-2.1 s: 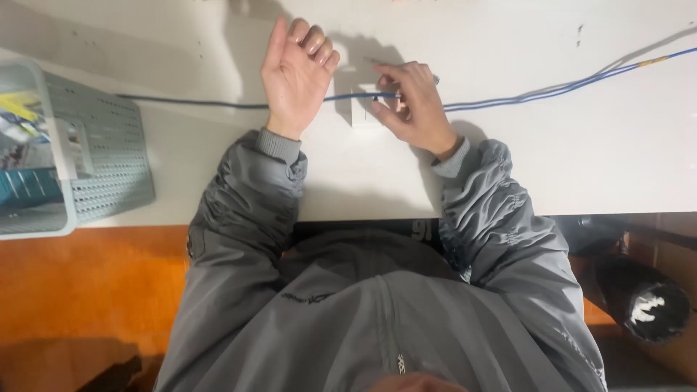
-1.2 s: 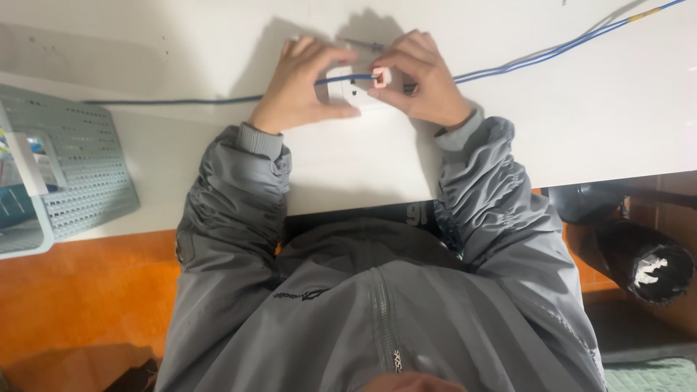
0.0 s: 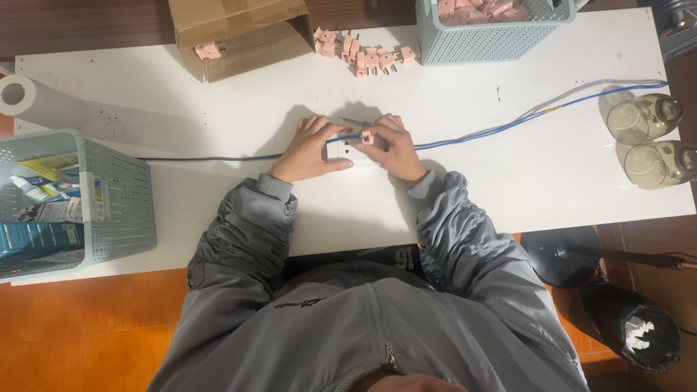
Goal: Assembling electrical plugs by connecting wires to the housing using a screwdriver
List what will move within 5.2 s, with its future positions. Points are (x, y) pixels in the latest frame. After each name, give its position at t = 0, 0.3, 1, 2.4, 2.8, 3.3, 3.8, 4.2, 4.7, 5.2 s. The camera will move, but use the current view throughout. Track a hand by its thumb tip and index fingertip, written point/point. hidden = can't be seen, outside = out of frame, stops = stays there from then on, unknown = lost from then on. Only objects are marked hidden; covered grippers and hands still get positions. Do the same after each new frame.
pink plug body: (368, 137) (370, 138) (328, 102) (334, 103) (356, 118) (344, 133) (351, 130) (355, 135) stops
white socket box with blue wires: (351, 149) (351, 152) (363, 142) (412, 88) stops
small clear-handled screwdriver: (357, 122) (357, 122) (357, 122) (371, 110) (379, 109) (348, 137) (381, 99) (406, 99) (373, 115) (359, 122)
dark blue cable: (245, 159) (246, 157) (237, 138) (225, 136) (233, 137) (235, 131) (246, 150) (246, 150) (244, 151) (240, 151)
left hand: (353, 167)/(348, 133) (354, 166)/(344, 135) (297, 108)/(302, 106) (309, 111)/(314, 104) (331, 123)/(327, 120) (337, 138)/(341, 129) (355, 139)/(348, 129) (358, 144)/(352, 133) (357, 142)/(343, 137) (357, 142)/(344, 137)
right hand: (356, 145)/(360, 136) (357, 148)/(359, 133) (357, 159)/(361, 121) (354, 122)/(351, 109) (346, 116)/(355, 123) (349, 136)/(349, 126) (379, 116)/(379, 93) (396, 104)/(400, 103) (379, 117)/(382, 102) (368, 123)/(367, 108)

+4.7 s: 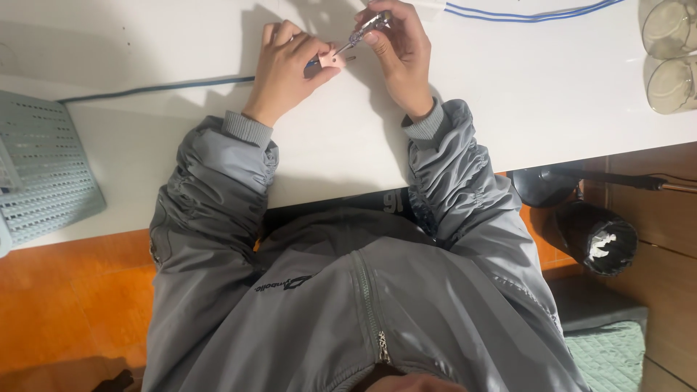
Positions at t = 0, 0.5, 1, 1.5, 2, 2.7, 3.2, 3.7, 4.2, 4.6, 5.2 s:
small clear-handled screwdriver: (363, 33) (350, 42) (341, 49) (336, 57) (343, 49) (337, 49) (344, 45) (338, 55) (338, 58) (337, 60) (339, 51)
left hand: (339, 66)/(321, 59) (339, 66)/(321, 59) (336, 79)/(322, 62) stops
right hand: (368, 32)/(372, 8) (353, 40)/(352, 17) (325, 54)/(329, 23) (338, 54)/(323, 42) (339, 51)/(327, 25) (335, 56)/(326, 34) (345, 48)/(330, 20) (328, 58)/(324, 34) (332, 62)/(324, 39) (331, 63)/(323, 41) (335, 57)/(327, 25)

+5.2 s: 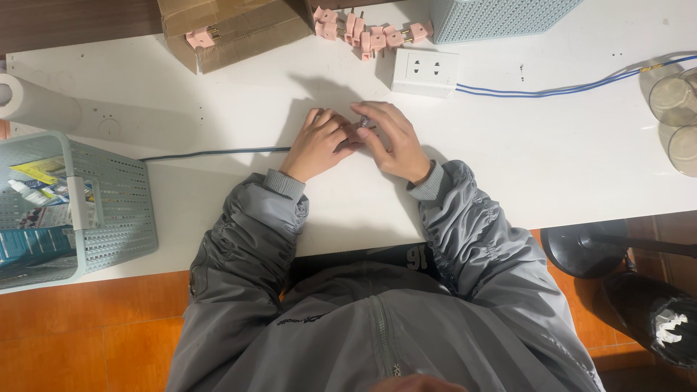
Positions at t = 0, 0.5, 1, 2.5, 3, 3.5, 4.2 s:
pink plug body: (354, 137) (358, 130) (351, 128) (320, 107) (350, 134) (354, 136) (358, 139)
pink plug cover: hidden hidden hidden hidden (351, 133) (355, 135) (378, 117)
small clear-handled screwdriver: (363, 123) (412, 117) (403, 121) (386, 127) (387, 133) (396, 134) (407, 104)
dark blue cable: (240, 150) (237, 146) (233, 138) (218, 135) (233, 143) (235, 146) (239, 145)
left hand: (361, 144)/(350, 137) (354, 133)/(357, 122) (340, 112)/(350, 106) (300, 97)/(311, 85) (341, 120)/(348, 109) (350, 147)/(355, 116) (361, 145)/(359, 135)
right hand: (359, 128)/(353, 105) (415, 102)/(403, 80) (382, 111)/(380, 108) (355, 126)/(344, 118) (349, 145)/(354, 124) (360, 147)/(361, 129) (381, 121)/(387, 96)

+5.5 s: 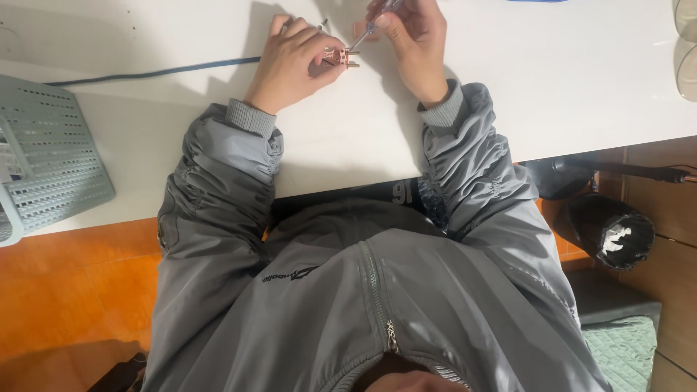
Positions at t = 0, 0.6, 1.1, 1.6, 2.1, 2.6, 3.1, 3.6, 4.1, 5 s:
small clear-handled screwdriver: (374, 24) (397, 17) (371, 42) (371, 44) (369, 44) (369, 45) (368, 45) (370, 48) stops
left hand: (347, 63)/(334, 56) (300, 30)/(299, 14) (337, 74)/(331, 58) (337, 69)/(333, 64) stops
right hand: (379, 12)/(384, 5) (366, 20)/(370, 19) (338, 53)/(346, 50) (344, 56)/(343, 43) (343, 56)/(344, 43) (338, 58)/(343, 43) (338, 57)/(343, 42) (341, 62)/(347, 50) (341, 67)/(346, 54) (344, 68)/(346, 58)

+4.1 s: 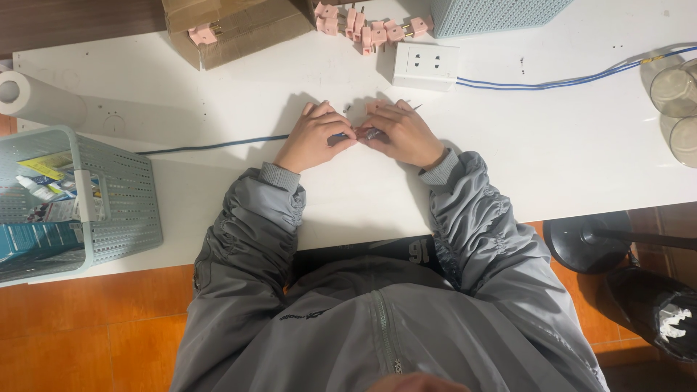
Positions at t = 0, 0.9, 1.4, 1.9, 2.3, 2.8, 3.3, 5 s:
small clear-handled screwdriver: (384, 126) (384, 130) (384, 131) (384, 131) (384, 131) (383, 132) (386, 128) (393, 104)
dark blue cable: (237, 142) (239, 141) (240, 141) (240, 142) (240, 141) (239, 142) (238, 142) (253, 134)
left hand: (354, 141)/(350, 140) (353, 141)/(351, 140) (354, 142)/(350, 140) (353, 141)/(351, 140) (353, 141)/(351, 140) (352, 142)/(351, 135) (350, 132)/(352, 124) (373, 136)/(364, 125)
right hand: (361, 140)/(365, 131) (363, 141)/(365, 134) (363, 141)/(363, 133) (363, 141)/(364, 136) (364, 141)/(363, 133) (363, 142)/(362, 134) (361, 141)/(367, 123) (391, 92)/(399, 98)

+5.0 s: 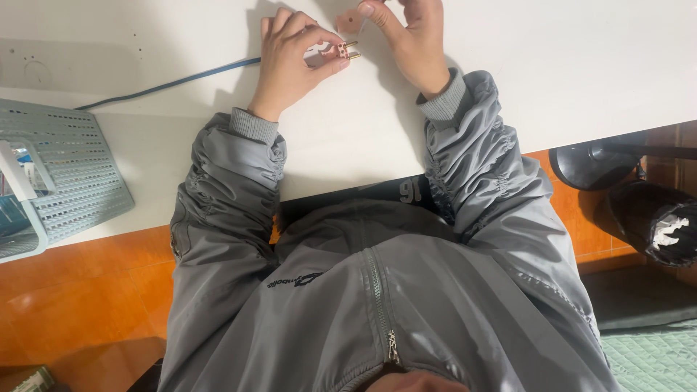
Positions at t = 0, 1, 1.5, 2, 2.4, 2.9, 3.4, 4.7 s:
pink plug cover: (348, 21) (348, 21) (348, 21) (348, 21) (348, 21) (348, 21) (348, 21) (336, 54)
small clear-handled screwdriver: (364, 19) (355, 24) (343, 29) (346, 34) (344, 33) (344, 35) outside (379, 34)
left hand: (349, 62)/(336, 49) (350, 66)/(329, 57) (347, 65)/(332, 50) (345, 65)/(329, 51) (342, 64)/(330, 50) (340, 71)/(327, 48) (318, 44)/(320, 25) (314, 31)/(308, 33)
right hand: (360, 1)/(371, 8) (332, 39)/(343, 7) (342, 37)/(331, 2) (335, 38)/(335, 19) (339, 39)/(329, 13) (337, 41)/(333, 15) outside (342, 67)/(346, 44)

